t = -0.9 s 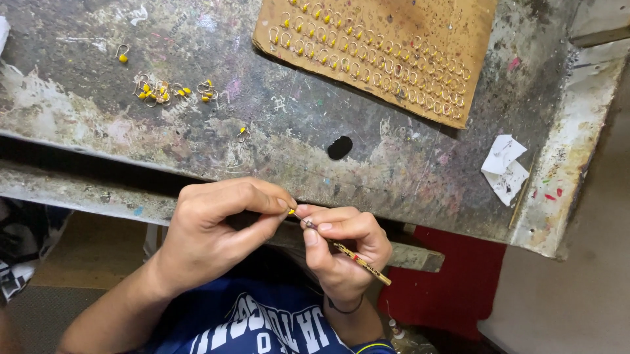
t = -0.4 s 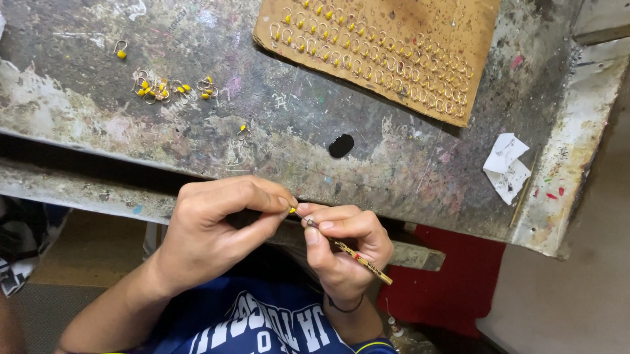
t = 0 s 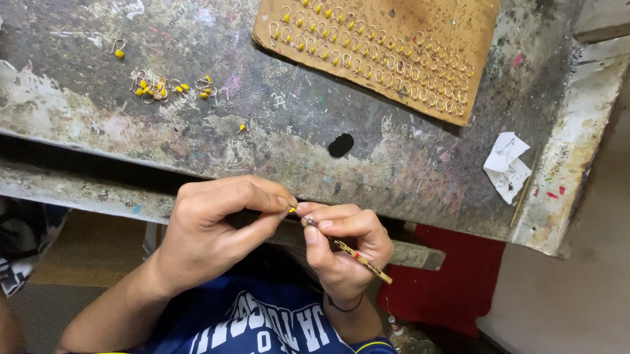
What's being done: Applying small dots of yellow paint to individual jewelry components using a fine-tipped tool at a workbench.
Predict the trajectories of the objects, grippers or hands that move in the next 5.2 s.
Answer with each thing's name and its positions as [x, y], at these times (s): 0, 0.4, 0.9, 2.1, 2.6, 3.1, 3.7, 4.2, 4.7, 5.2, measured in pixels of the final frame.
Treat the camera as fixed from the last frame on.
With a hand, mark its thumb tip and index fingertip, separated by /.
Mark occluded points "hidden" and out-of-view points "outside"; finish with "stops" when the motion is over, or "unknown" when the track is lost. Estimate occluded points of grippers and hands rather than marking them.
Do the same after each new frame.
fine paintbrush with yellow handle: [345, 247] [345, 248] [396, 258] [418, 190] [348, 262] [345, 256] stops
left hand: [284, 210]/[281, 214] [285, 211]/[282, 215] [282, 210]/[283, 216] [282, 217]/[282, 225] [279, 219]/[275, 224] stops
right hand: [309, 226]/[325, 233] [309, 225]/[326, 232] [356, 226]/[369, 226] [393, 168]/[397, 172] [312, 241]/[332, 248] [311, 234]/[329, 242] stops

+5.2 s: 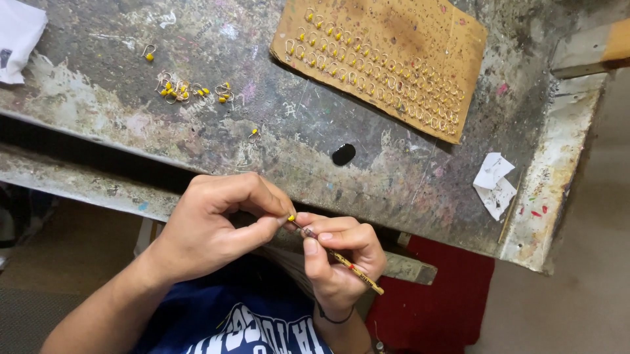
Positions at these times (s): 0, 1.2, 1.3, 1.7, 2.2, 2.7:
fine paintbrush with yellow handle: [340, 258] [340, 259] [340, 259] [342, 258] [342, 259] [520, 234]
small yellow jewelry piece with hook: [291, 217] [291, 219] [291, 219] [293, 218] [292, 219] [353, 169]
left hand: [281, 216]/[277, 222] [281, 218]/[278, 222] [281, 218]/[278, 222] [283, 218]/[278, 221] [283, 219]/[279, 222] [349, 162]/[348, 162]
right hand: [308, 237]/[326, 243] [310, 238]/[325, 244] [310, 238]/[325, 245] [310, 237]/[325, 243] [314, 240]/[330, 244] [509, 199]/[515, 209]

